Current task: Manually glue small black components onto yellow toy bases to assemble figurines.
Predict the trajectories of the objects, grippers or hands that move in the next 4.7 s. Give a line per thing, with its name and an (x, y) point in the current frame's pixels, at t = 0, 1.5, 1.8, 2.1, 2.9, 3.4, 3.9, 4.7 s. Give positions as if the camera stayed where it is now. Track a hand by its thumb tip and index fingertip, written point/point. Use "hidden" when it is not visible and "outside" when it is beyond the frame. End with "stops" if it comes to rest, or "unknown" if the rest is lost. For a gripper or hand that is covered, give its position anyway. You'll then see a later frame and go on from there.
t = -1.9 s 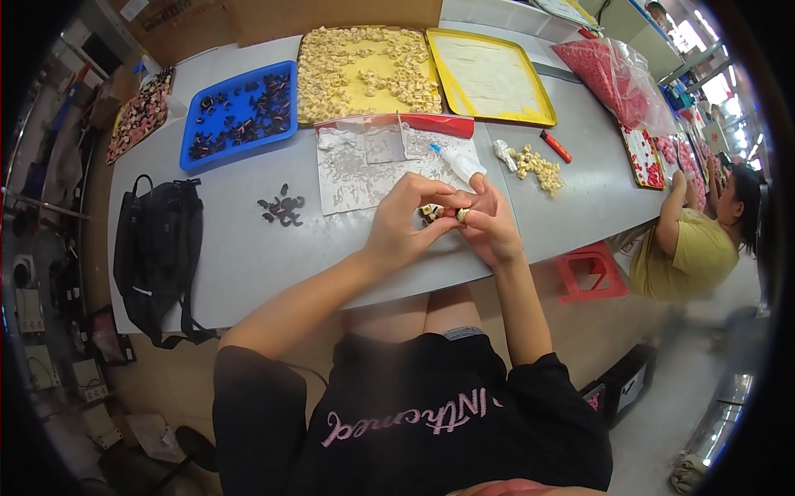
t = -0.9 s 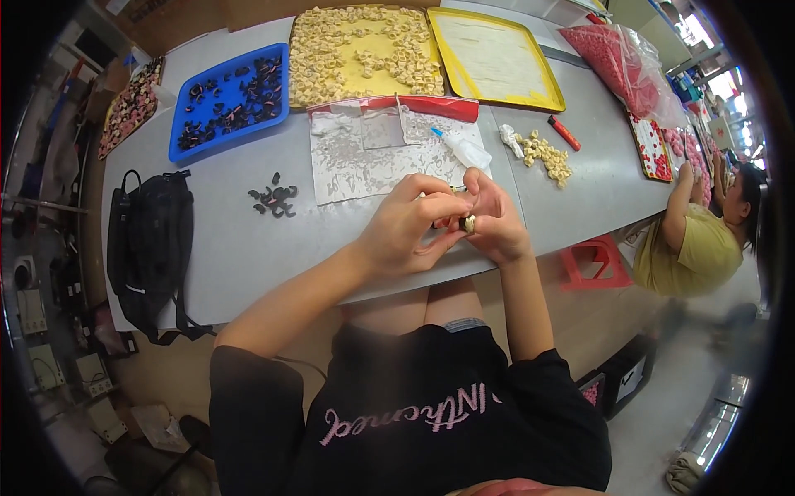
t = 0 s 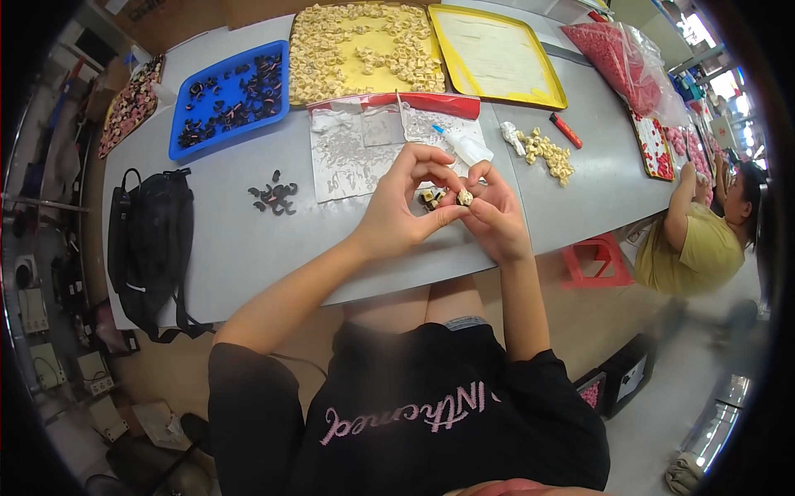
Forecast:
white glue bottle with blue nozzle: (468, 146) (468, 146) (468, 146) (468, 146) (475, 146) (495, 135) (525, 96) (477, 104)
small black curved component: hidden hidden hidden hidden hidden (262, 188) (324, 109) (419, 152)
left hand: (461, 215)/(449, 162) (451, 210)/(438, 181) (450, 213)/(429, 181) (447, 212)/(423, 176) (297, 141)/(294, 130) (260, 193)/(260, 188) (317, 121)/(314, 110) (429, 163)/(413, 114)
right hand: (477, 206)/(473, 181) (456, 212)/(453, 192) (452, 214)/(452, 197) (454, 210)/(457, 186) (475, 158)/(483, 134) (484, 147)/(496, 124) (543, 93)/(522, 85) (501, 85)/(475, 98)

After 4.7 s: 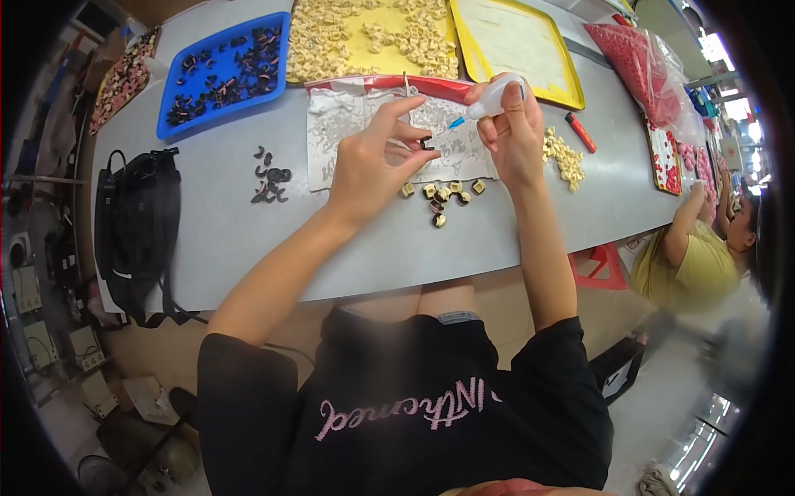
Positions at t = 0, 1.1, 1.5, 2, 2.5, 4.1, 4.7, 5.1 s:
white glue bottle with blue nozzle: (493, 98) (487, 108) (486, 107) (485, 105) (489, 106) (483, 148) stops
small black curved component: (425, 144) (429, 148) (428, 148) (433, 153) (431, 154) (432, 163) (451, 170) (442, 179)
small yellow toy base: hidden hidden hidden hidden hidden (525, 147) (467, 166) (451, 180)
left hand: (434, 155)/(421, 102) (437, 159)/(416, 102) (438, 160)/(418, 102) (443, 169)/(422, 105) (442, 168)/(420, 106) (439, 173)/(429, 126) (447, 182)/(444, 140) (437, 190)/(442, 156)
right hand: (521, 80)/(491, 90) (504, 87)/(484, 95) unknown

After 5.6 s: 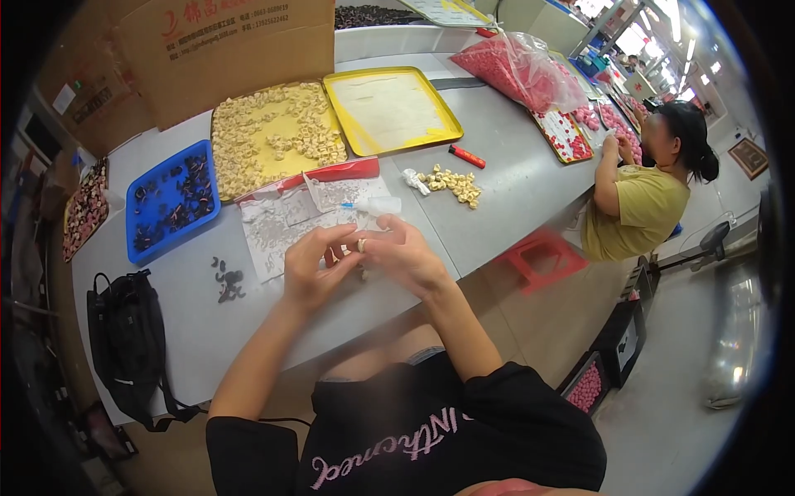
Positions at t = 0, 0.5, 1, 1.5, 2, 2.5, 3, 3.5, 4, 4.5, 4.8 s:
small black curved component: (361, 250) (368, 257) (376, 264) (378, 274) (370, 258) (378, 263) (376, 267) hidden hidden hidden hidden
small yellow toy base: (361, 246) (359, 246) (381, 263) (383, 272) (374, 258) (382, 261) (379, 266) (362, 269) (365, 256) (368, 258) (363, 250)
left hand: (362, 255)/(352, 227) (362, 256)/(353, 229) (379, 272)/(377, 253) (378, 281)/(376, 268) (378, 272)/(373, 251) (376, 273)/(383, 256) (371, 271)/(383, 261) (358, 267)/(368, 252) (361, 264)/(372, 252) (364, 262)/(371, 243) (363, 260)/(364, 242)
right hand: (369, 242)/(378, 224) (372, 248)/(381, 224) (385, 263)/(383, 233) (386, 273)/(393, 245) (388, 249)/(384, 232) (379, 269)/(374, 251) (376, 272)/(370, 256) (363, 269)/(355, 254) (368, 264)/(358, 245) (372, 264)/(359, 245) (373, 255)/(365, 237)

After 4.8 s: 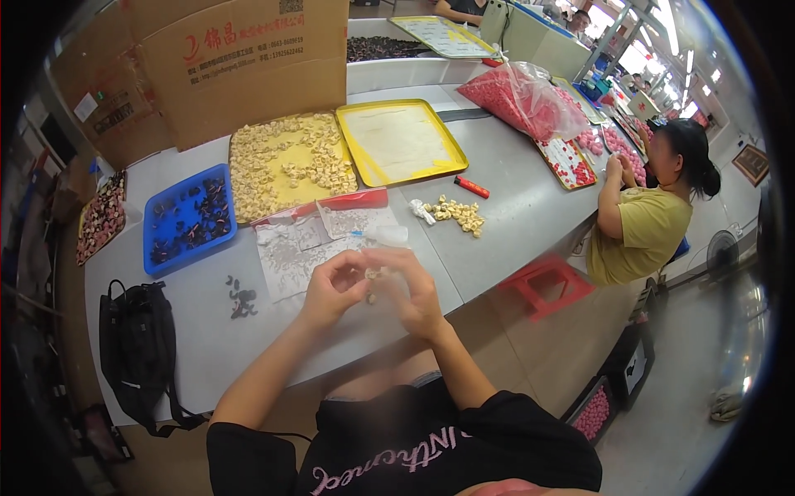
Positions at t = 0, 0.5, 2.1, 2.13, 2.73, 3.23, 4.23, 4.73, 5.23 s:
small yellow toy base: (371, 274) (378, 279) (387, 288) (387, 288) (379, 296) (378, 297) (387, 295) (386, 294) (385, 280)
left hand: (371, 283)/(373, 266) (372, 288)/(371, 273) (379, 296)/(379, 283) (379, 296)/(380, 283) (374, 302)/(372, 290) (374, 301)/(370, 289) (390, 300)/(376, 288) (381, 296)/(374, 286) (381, 291)/(384, 275)
right hand: (381, 279)/(374, 261) (382, 280)/(383, 273) (392, 284)/(374, 291) (392, 284)/(375, 291) (384, 290)/(373, 297) (384, 291)/(371, 298) (399, 295)/(369, 294) (396, 295)/(374, 299) (381, 291)/(376, 273)

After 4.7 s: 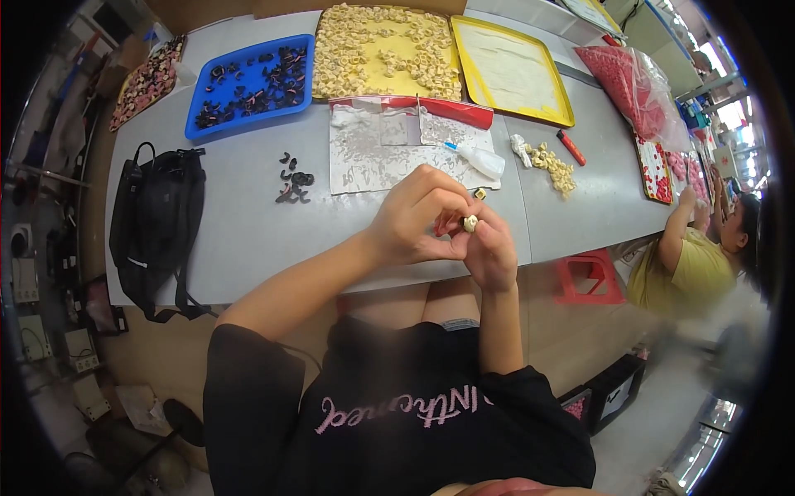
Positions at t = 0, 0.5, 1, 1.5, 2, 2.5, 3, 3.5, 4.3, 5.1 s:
white glue bottle with blue nozzle: (481, 160) (481, 160) (481, 160) (481, 160) (480, 163) (501, 148) (507, 144) (506, 152) (506, 150) (497, 100)
small yellow toy base: (471, 223) (473, 207) (470, 220) (457, 202) hidden hidden hidden hidden hidden hidden
small black curved component: hidden hidden hidden hidden hidden hidden (288, 149) hidden hidden (423, 142)
left hand: (461, 224)/(464, 211) (465, 218)/(473, 201) (463, 227)/(475, 211) (446, 209)/(456, 196) (455, 236)/(485, 215) (453, 224)/(472, 216) (291, 159)/(289, 149) (277, 156)/(277, 153) (266, 139)/(266, 134) (422, 150)/(413, 132)
right hand: (483, 229)/(454, 225) (464, 218)/(468, 196) (464, 223)/(464, 208) (498, 190)/(511, 167) (480, 173)/(486, 153) (499, 162)/(506, 147) (507, 155)/(514, 143) (499, 162)/(505, 149) (499, 160)/(505, 145) (517, 84)/(492, 85)

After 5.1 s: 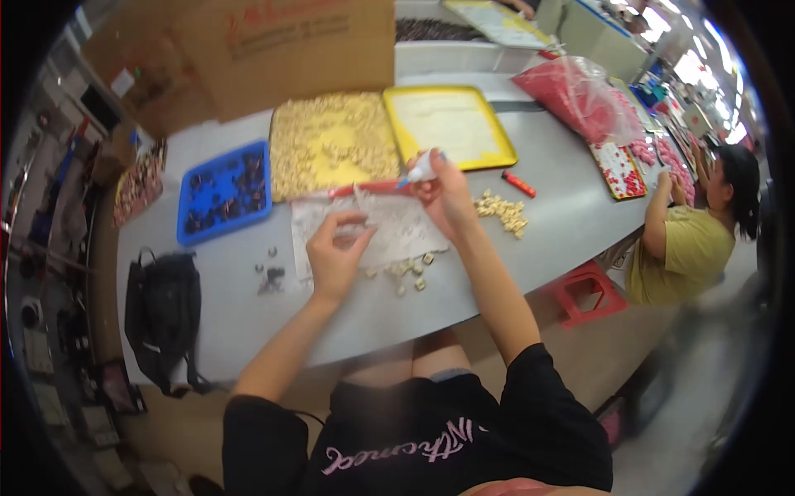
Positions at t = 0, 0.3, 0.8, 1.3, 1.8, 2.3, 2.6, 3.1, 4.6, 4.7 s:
white glue bottle with blue nozzle: (424, 169) (412, 180) (406, 190) (406, 190) (409, 188) (408, 188) (407, 188) (406, 189) (426, 173) (432, 168)
right hand: (439, 147)/(420, 154) (425, 161)/(412, 174) (413, 172)/(405, 182) (412, 172)/(405, 183) (416, 169)/(409, 181) (416, 169)/(410, 181) (415, 171)/(409, 182) (412, 171)/(407, 182) (436, 154)/(425, 165) (446, 151)/(433, 161)

